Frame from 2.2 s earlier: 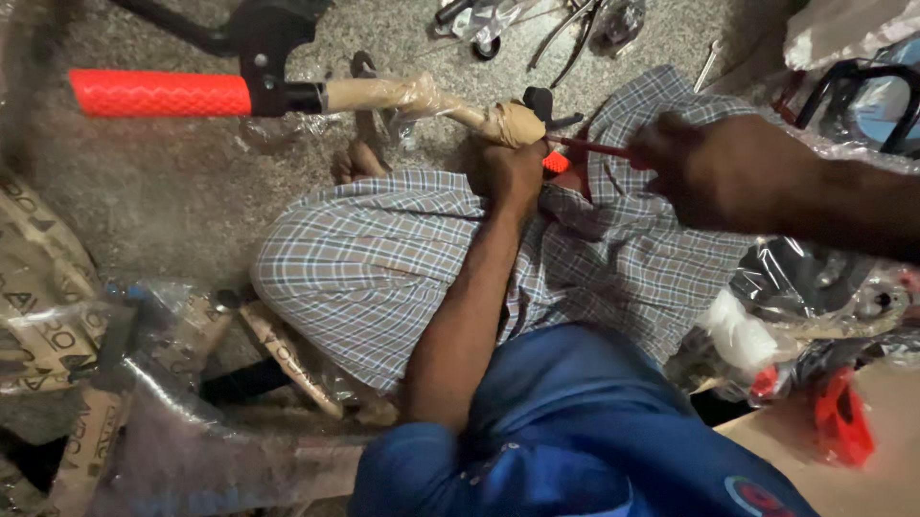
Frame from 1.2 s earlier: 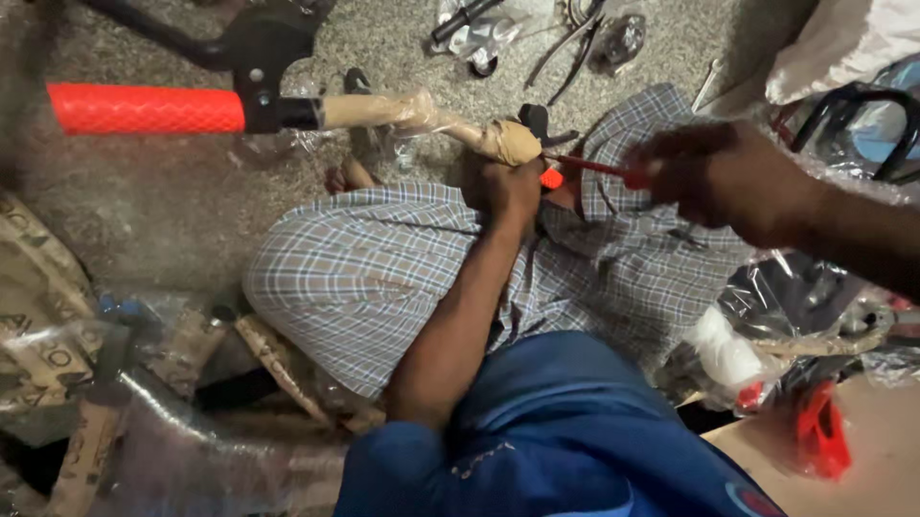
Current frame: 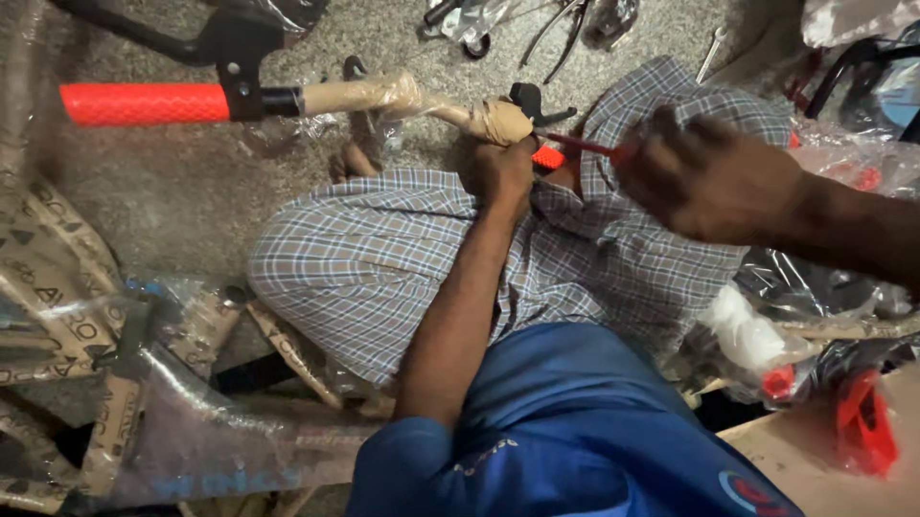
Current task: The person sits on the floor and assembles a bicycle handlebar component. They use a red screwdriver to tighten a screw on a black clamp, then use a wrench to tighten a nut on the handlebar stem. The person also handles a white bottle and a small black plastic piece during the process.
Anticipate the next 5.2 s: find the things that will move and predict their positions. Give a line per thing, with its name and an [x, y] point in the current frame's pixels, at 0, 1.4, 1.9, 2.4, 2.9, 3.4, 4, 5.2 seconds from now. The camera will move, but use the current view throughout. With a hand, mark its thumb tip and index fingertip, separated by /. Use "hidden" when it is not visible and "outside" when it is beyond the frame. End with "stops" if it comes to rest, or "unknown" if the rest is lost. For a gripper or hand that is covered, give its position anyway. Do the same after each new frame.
bicycle handlebar with red grips: [402, 95] [377, 78] [455, 33] [432, 52] [361, 47] [467, 52] [456, 13] [436, 6]
red screwdriver: [604, 149] [665, 153] [685, 152] [681, 187] [681, 187] [681, 187] [609, 133] [592, 55]
left hand: [534, 136]/[527, 136] [529, 130]/[507, 132] [555, 159]/[543, 140] [437, 91]/[446, 64] [435, 66]/[386, 17] [488, 57]/outside [461, 30]/outside [457, 34]/outside
right hand: [657, 175]/[611, 161] [632, 132]/[637, 108] [546, 120]/[545, 111] [504, 171]/[509, 161] [541, 131]/[523, 120] [558, 93]/[545, 53] [516, 115]/[516, 114] [687, 111]/[690, 100]

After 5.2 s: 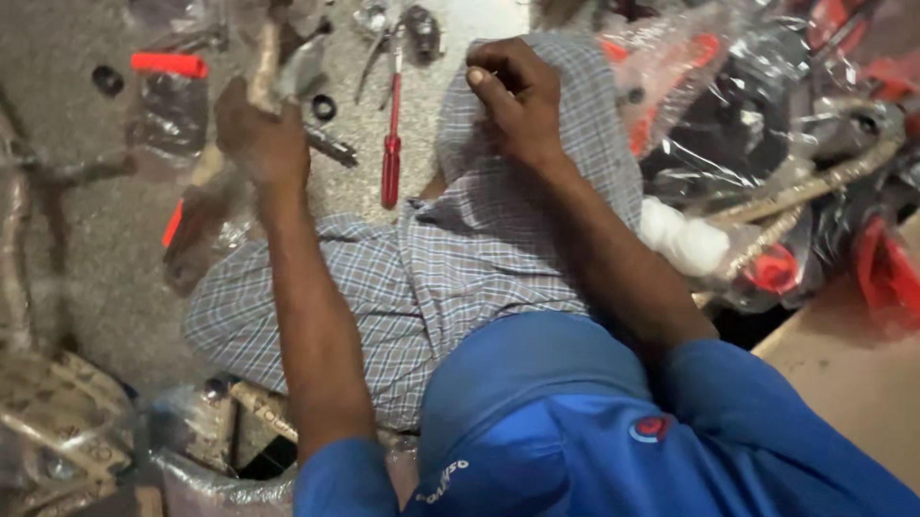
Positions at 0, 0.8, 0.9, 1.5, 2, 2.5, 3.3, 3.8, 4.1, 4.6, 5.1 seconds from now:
bicycle handlebar with red grips: [263, 89] [258, 86] [255, 81] [192, 74] stops
white bottle with black cap: [683, 237] [645, 214] [661, 203] [299, 147] [293, 145] [274, 138] [291, 158] [301, 159] [280, 157] [282, 127] [314, 88]
clear plastic bag: [683, 241] [644, 220] [660, 208] [255, 113] [260, 126] [246, 127] [258, 145] [255, 158] [234, 171] [270, 152] [292, 124]
left hand: [292, 101]/[243, 80] [270, 107]/[241, 96] [249, 105]/[217, 94] [242, 103]/[250, 84] [270, 105]/[265, 101] [223, 101]/[234, 102] [226, 103]/[237, 102] [188, 131]/[204, 121] [150, 149]/[168, 134] [249, 110]/[250, 132] [296, 109]/[289, 105]
right hand: [474, 73]/[475, 62] [646, 242]/[640, 180] [679, 233]/[667, 171] [299, 76]/[279, 71] [287, 67]/[272, 72] [289, 118]/[272, 103] [293, 129]/[265, 108] [325, 194]/[310, 193] [331, 199]/[311, 178] [313, 140]/[303, 81] [319, 119]/[289, 38]

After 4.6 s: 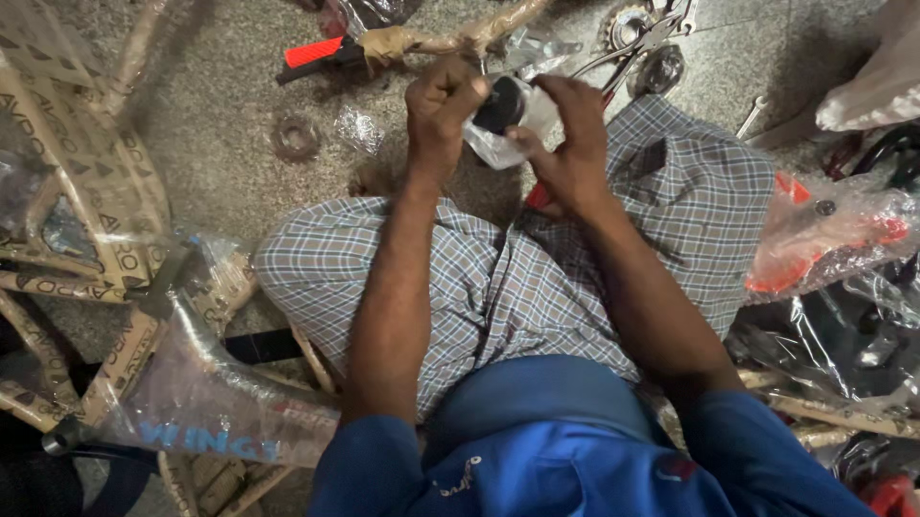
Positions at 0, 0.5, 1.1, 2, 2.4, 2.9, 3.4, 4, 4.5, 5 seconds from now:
white bottle with black cap: [506, 118] [552, 102] [610, 80] [706, 42] [837, 67] [823, 70] stops
clear plastic bag: [496, 139] [521, 123] [549, 89] [554, 72] [556, 118] [532, 100] [489, 93] [412, 89] [299, 356] [299, 356]
black double-ring plastic clamp: hidden hidden hidden hidden hidden hidden hidden [434, 146] [431, 151] [516, 130]
left hand: [482, 81]/[465, 98] [507, 99]/[503, 92] [472, 64]/[485, 57] [456, 71]/[466, 77] [485, 73]/[482, 102] [485, 73]/[489, 54] [444, 58]/[449, 42] [312, 48]/[306, 24] [372, 101]/[338, 67] [501, 80]/[487, 76]
right hand: [513, 139]/[544, 89] [524, 123]/[560, 47] [656, 57]/[610, 40] [788, 31]/[754, 17] [819, 71]/[892, 48] [623, 59]/[648, 38] [598, 81]/[617, 54] [577, 66]/[578, 57] [462, 167]/[458, 148] [541, 159]/[539, 122]

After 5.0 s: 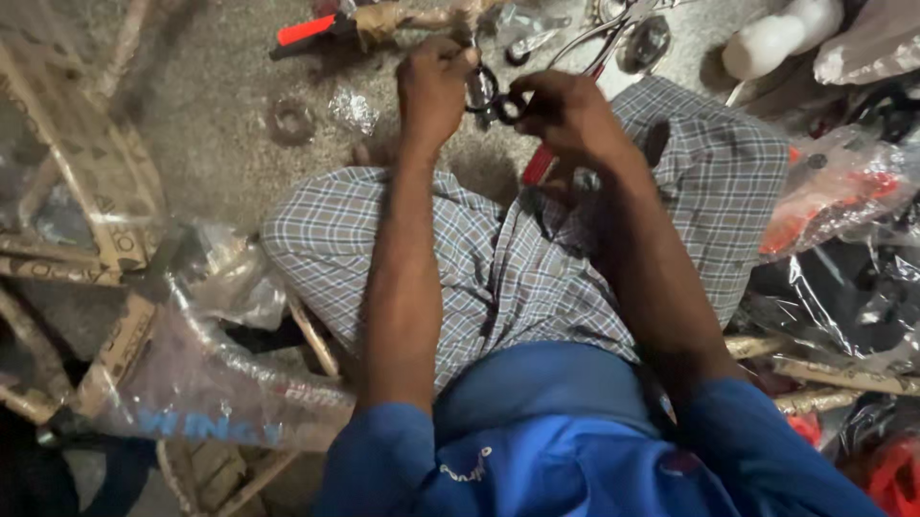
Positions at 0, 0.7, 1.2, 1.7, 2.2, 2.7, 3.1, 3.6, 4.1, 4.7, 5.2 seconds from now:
bicycle handlebar with red grips: [460, 14] [460, 14] [460, 14] [460, 14] [466, 3] [462, 22] [450, 18] [413, 15] [400, 13] [371, 19] [370, 6]
black double-ring plastic clamp: [492, 96] [500, 93] [547, 92] [591, 119] stops
small black plastic sleeve: hidden hidden hidden [536, 78] [512, 90] [512, 90] [512, 90] [508, 95] [509, 90] [510, 83] [510, 106]
left hand: [475, 57]/[462, 55] [494, 71]/[487, 61] [482, 64]/[467, 70] [483, 54]/[473, 62] [489, 50]/[472, 42] [497, 43]/[482, 42] [464, 37]/[457, 36] [440, 38]/[438, 32] [435, 9]/[439, 24] [397, 8]/[404, 28] [413, 29]/[400, 22]
right hand: [520, 132]/[515, 96] [508, 96]/[504, 79] [552, 102]/[550, 80] [523, 92]/[523, 58] [497, 107]/[492, 134] [494, 135]/[492, 146] [481, 135]/[498, 130] [474, 120]/[490, 122] [478, 109]/[486, 100] [499, 106]/[501, 75] [541, 87]/[562, 64]

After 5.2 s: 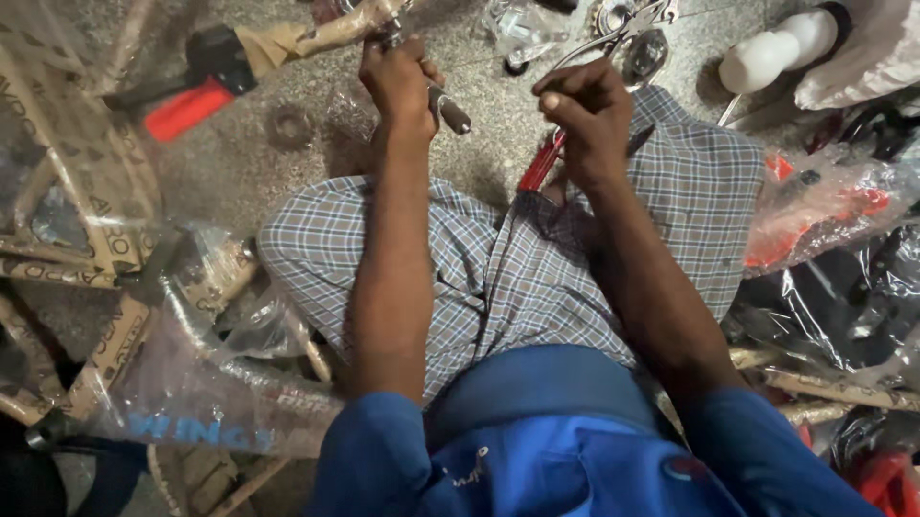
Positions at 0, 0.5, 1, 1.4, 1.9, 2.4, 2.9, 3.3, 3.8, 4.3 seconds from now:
bicycle handlebar with red grips: [377, 14] [408, 17] [366, 39] [362, 38] [381, 33] [400, 77] stops
black double-ring plastic clamp: [591, 132] [591, 132] [591, 132] [595, 134] [600, 118] [516, 104] [529, 115] [536, 122] [647, 146] [740, 174]
small black plastic sleeve: [512, 117] [513, 138] [513, 159] [491, 182] [491, 182] hidden hidden hidden hidden hidden
left hand: [418, 39]/[406, 31] [429, 52]/[421, 45] [404, 54]/[397, 53] [398, 56]/[383, 49] [409, 47]/[388, 43] [524, 106]/[517, 83] [523, 108]/[525, 92] [517, 103]/[526, 104] [600, 119]/[614, 130] [615, 135]/[646, 139]
right hand: [543, 100]/[564, 78] [499, 152]/[506, 137] [504, 165]/[500, 148] [591, 119]/[600, 90] [579, 140]/[598, 115] [511, 139]/[542, 80] [539, 104]/[536, 109] [525, 130]/[542, 129] [589, 165]/[616, 157] [637, 219]/[690, 169]

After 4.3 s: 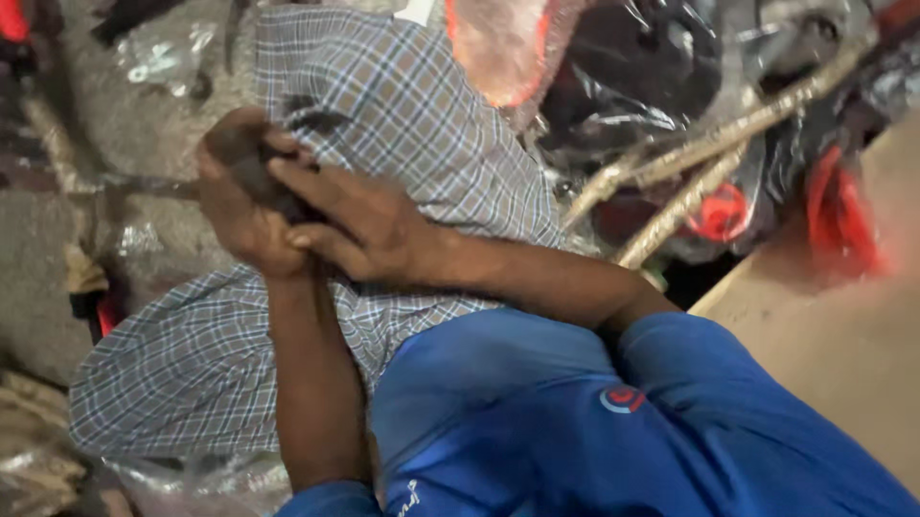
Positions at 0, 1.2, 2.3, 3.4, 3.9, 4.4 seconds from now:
black double-ring plastic clamp: [276, 180] [223, 232] [213, 116] [168, 281] [209, 244] [225, 245]
flat metal knife: hidden hidden [424, 234] [290, 236] [269, 239] [270, 227]
left hand: [198, 170]/[258, 128] [229, 249]/[218, 229] [246, 149]/[214, 141] [220, 253]/[162, 242] [253, 236]/[228, 214] [258, 229]/[227, 223]
right hand: [295, 239]/[279, 166] [490, 105]/[491, 98] [412, 160]/[404, 141] [342, 261]/[298, 218] [309, 256]/[283, 218] [319, 233]/[266, 205]

